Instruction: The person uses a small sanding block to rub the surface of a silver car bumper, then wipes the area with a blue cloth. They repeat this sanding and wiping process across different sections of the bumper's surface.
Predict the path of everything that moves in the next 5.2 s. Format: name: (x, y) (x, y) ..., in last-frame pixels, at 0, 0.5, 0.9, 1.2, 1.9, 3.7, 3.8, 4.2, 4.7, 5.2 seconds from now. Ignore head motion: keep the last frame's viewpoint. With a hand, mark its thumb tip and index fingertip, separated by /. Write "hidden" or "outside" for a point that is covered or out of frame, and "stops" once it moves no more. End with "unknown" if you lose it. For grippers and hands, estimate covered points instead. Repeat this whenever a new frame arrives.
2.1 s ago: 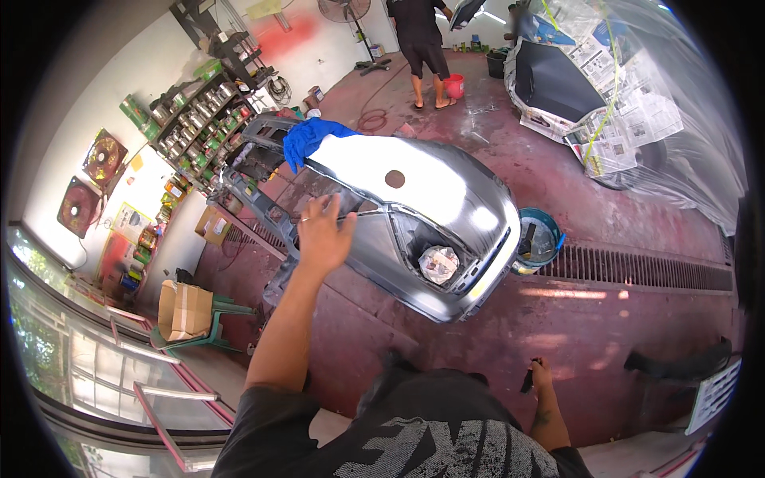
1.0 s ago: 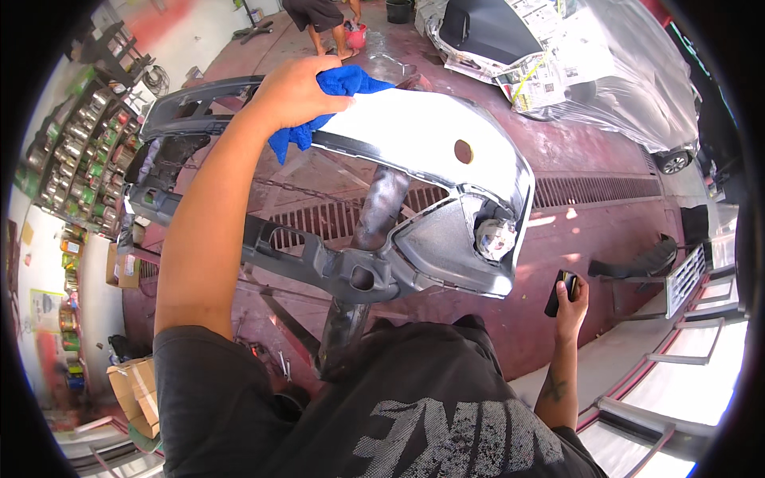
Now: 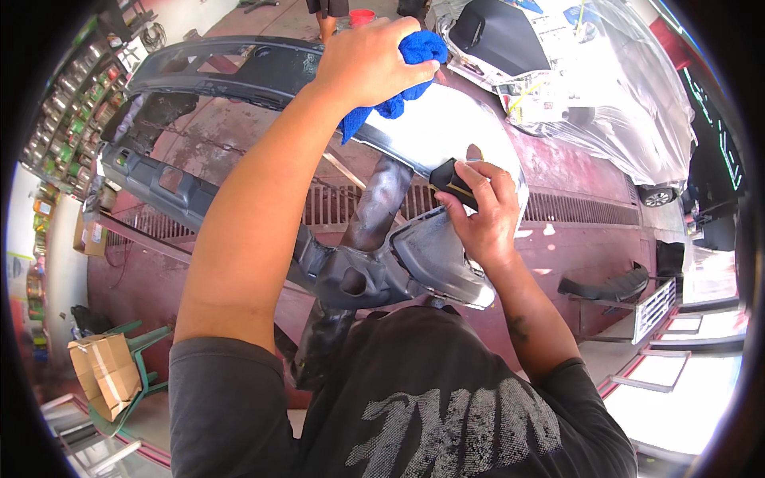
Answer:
black and yellow sanding block: (457, 184) (429, 165) (443, 179) (443, 177) (442, 172) (441, 166) (449, 173) (454, 179) (453, 176) (439, 159)
left hand: (431, 69)/(409, 38) (432, 62)/(408, 44) (428, 61)/(410, 45) (427, 62)/(408, 44) (429, 61)/(409, 46) (435, 55)/(413, 49) (436, 53)/(412, 45) (430, 63)/(412, 52) (427, 57)/(404, 46) (436, 58)/(412, 48)
right hand: (440, 196)/(453, 165) (422, 180)/(434, 147) (425, 183)/(442, 153) (423, 182)/(440, 152) (423, 179)/(443, 150) (427, 176)/(446, 148) (430, 179)/(449, 151) (434, 185)/(454, 159) (435, 181)/(453, 155) (425, 171)/(443, 138)

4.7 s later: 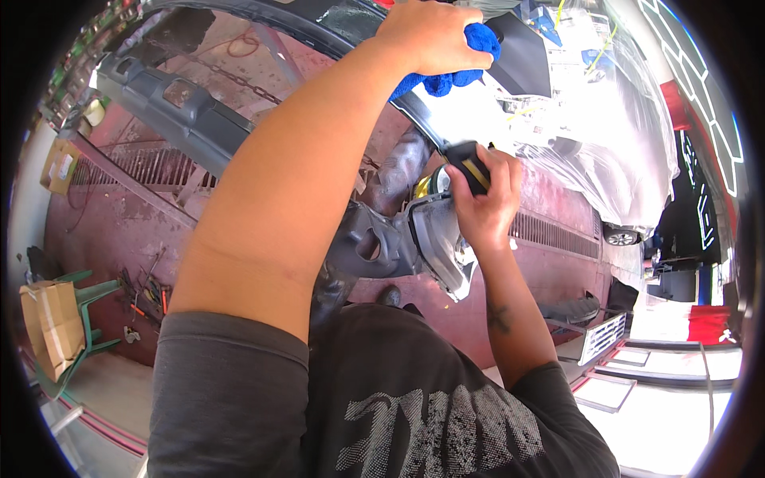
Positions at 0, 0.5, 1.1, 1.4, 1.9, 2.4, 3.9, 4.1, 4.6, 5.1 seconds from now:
blue cloth: (455, 63) (452, 64) (452, 65) (452, 65) (446, 70) (491, 133) (496, 126) (524, 143) (487, 99) (475, 96)
black and yellow sanding block: (471, 167) (461, 147) (511, 153) (490, 155) (526, 239) (499, 291) (495, 165) (500, 184) (495, 186) (484, 155)
left hand: (487, 54)/(464, 37) (494, 58)/(470, 41) (489, 57)/(467, 34) (491, 56)/(469, 39) (473, 68)/(498, 24) (506, 171)/(506, 162) (500, 135)/(509, 106) (532, 146)/(530, 124) (494, 101)/(489, 69) (489, 96)/(473, 64)
right hand: (451, 168)/(477, 148) (443, 156)/(472, 129) (503, 167)/(492, 129) (492, 177)/(445, 145) (518, 243)/(544, 212) (494, 290)/(515, 282) (485, 180)/(504, 156) (489, 198)/(509, 174) (485, 201)/(503, 176) (474, 174)/(492, 143)

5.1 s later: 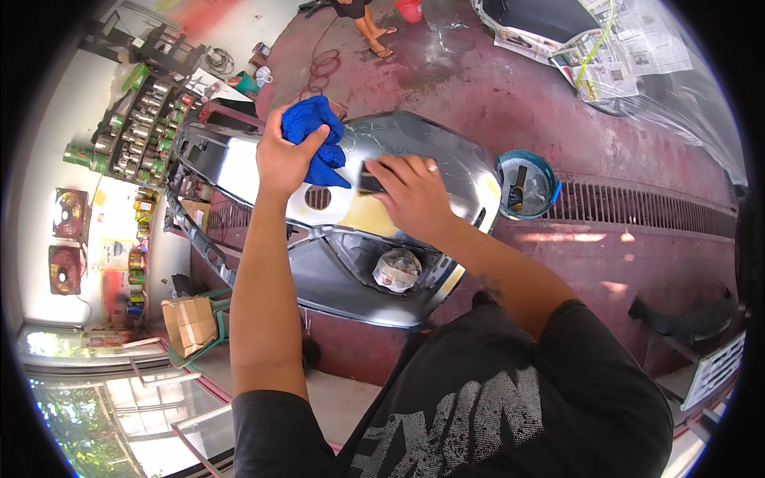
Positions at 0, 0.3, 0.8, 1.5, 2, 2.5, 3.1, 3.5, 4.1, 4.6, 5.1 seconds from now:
black and yellow sanding block: (375, 178) (425, 192) (365, 166) (399, 181) (357, 160) (414, 186) (364, 154) (414, 203) (370, 200) (401, 209) (339, 181)
right hand: (379, 201)/(370, 164) (428, 210)/(419, 180) (373, 185)/(358, 151) (400, 201)/(388, 168) (369, 186)/(360, 151) (414, 200)/(407, 167) (372, 180)/(367, 142) (418, 223)/(408, 191) (375, 223)/(364, 190) (396, 222)/(385, 188) (348, 201)/(337, 167)

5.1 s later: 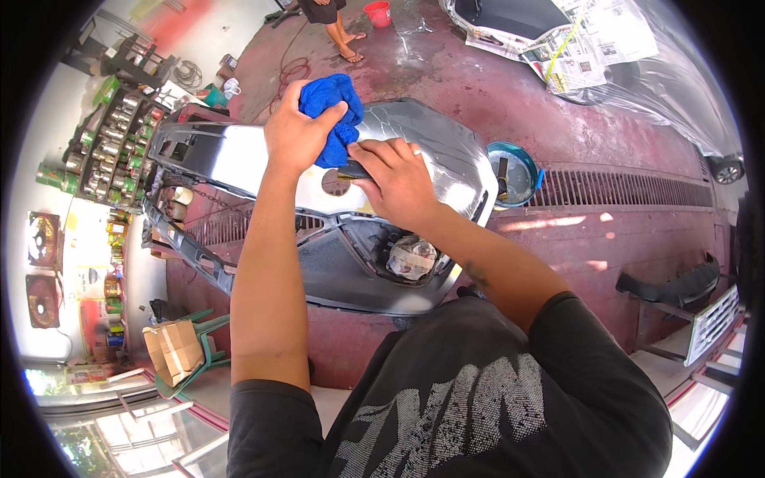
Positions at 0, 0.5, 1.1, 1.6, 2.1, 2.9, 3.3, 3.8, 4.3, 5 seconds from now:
black and yellow sanding block: (355, 166) (397, 171) (372, 157) (391, 165) (435, 202) (444, 221) (449, 226) (402, 213) (404, 218) (395, 213)
left hand: (344, 105)/(315, 89) (337, 105)/(311, 94) (340, 103)/(314, 90) (335, 105)/(313, 91) (328, 106)/(307, 94) (335, 101)/(311, 86) (351, 99)/(327, 83) (346, 98)/(323, 83) stops
right hand: (363, 187)/(355, 150) (401, 191)/(393, 156) (378, 180)/(369, 142) (400, 184)/(388, 150) (436, 219)/(425, 192) (432, 234)/(430, 205) (443, 237)/(451, 209) (396, 228)/(405, 197) (402, 236)/(408, 210) (390, 232)/(393, 206)

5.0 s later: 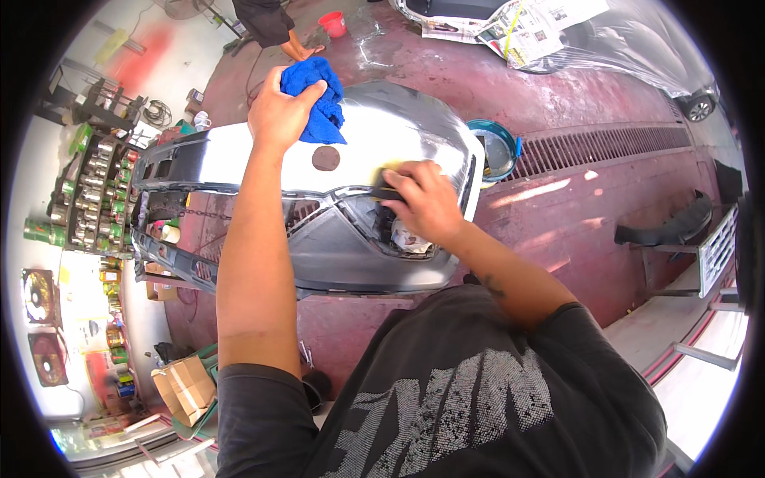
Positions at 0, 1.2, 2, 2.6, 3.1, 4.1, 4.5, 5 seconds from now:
black and yellow sanding block: (388, 185) (358, 171) (389, 183) (384, 183) (374, 175) (365, 173) (411, 176) (423, 175)
right hand: (387, 206)/(385, 177) (358, 192)/(350, 158) (386, 200)/(381, 169) (377, 198)/(372, 171) (369, 196)/(365, 163) (368, 192)/(363, 159) (410, 193)/(403, 159) (423, 197)/(366, 178)

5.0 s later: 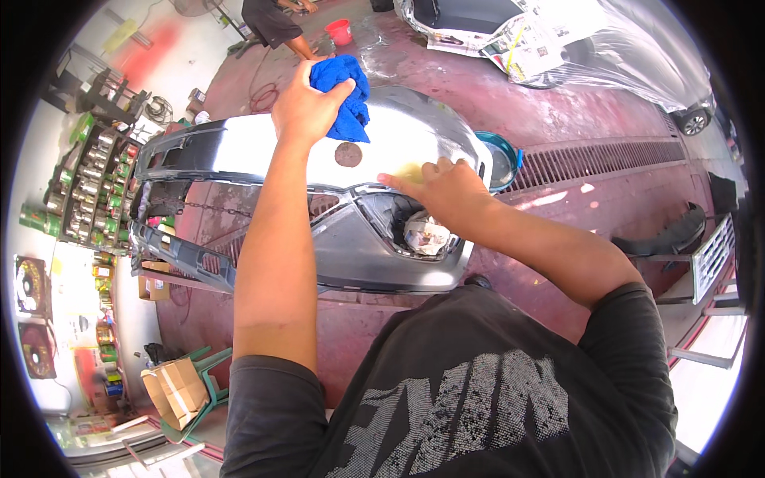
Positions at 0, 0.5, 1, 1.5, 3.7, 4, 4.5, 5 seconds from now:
blue cloth: (342, 97) (337, 96) (338, 97) (340, 96) (337, 109) (295, 98) (288, 102) (296, 95)
black and yellow sanding block: (438, 179) (468, 198) (461, 199) (390, 180) (443, 181) (404, 185) (414, 184) (431, 181)
left hand: (353, 83)/(324, 72) (348, 82)/(322, 72) (351, 84)/(321, 71) (353, 83)/(324, 73) (347, 134)/(322, 108) (309, 99)/(274, 91) (302, 95)/(267, 93) (308, 93)/(268, 92)
right hand: (436, 201)/(382, 179) (457, 220)/(416, 194) (460, 215)/(459, 169) (387, 197)/(386, 163) (446, 199)/(448, 168) (409, 201)/(397, 173) (424, 207)/(414, 181) (428, 200)/(418, 172)

